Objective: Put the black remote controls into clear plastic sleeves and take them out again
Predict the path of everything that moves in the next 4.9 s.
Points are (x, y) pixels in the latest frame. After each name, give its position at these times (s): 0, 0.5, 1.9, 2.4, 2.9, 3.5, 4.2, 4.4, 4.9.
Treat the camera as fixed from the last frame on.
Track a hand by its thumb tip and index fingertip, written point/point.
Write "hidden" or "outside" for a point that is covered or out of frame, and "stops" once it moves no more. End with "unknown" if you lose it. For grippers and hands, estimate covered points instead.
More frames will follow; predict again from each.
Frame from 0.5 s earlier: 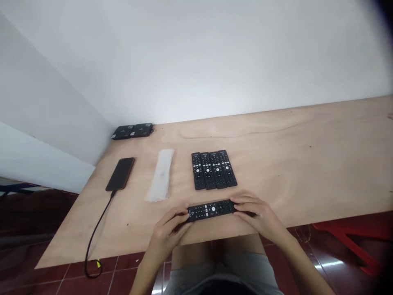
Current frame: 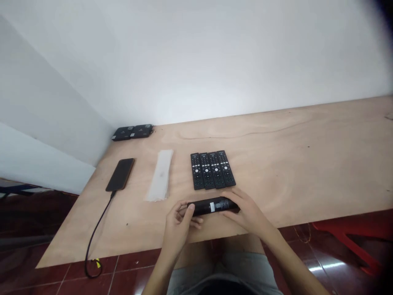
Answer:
black remote control: (212, 206) (212, 214) (213, 212) (212, 213) (213, 216) (214, 211) (227, 202) (232, 199) (235, 205)
clear plastic sleeve: (160, 175) (160, 175) (160, 175) (160, 175) (160, 175) (160, 175) (179, 193) (186, 193) (186, 189)
left hand: (199, 205)/(195, 204) (204, 213)/(200, 210) (196, 220)/(197, 206) (187, 228)/(182, 213) (203, 225)/(205, 208) (184, 212)/(193, 201) (191, 219)/(192, 222) (200, 218)/(205, 219) (200, 210)/(201, 212)
right hand: (222, 211)/(219, 196) (221, 221)/(215, 203) (222, 220)/(216, 203) (222, 221)/(217, 203) (221, 226)/(215, 208) (223, 218)/(215, 204) (236, 208)/(229, 192) (238, 206)/(230, 192) (241, 214)/(235, 197)

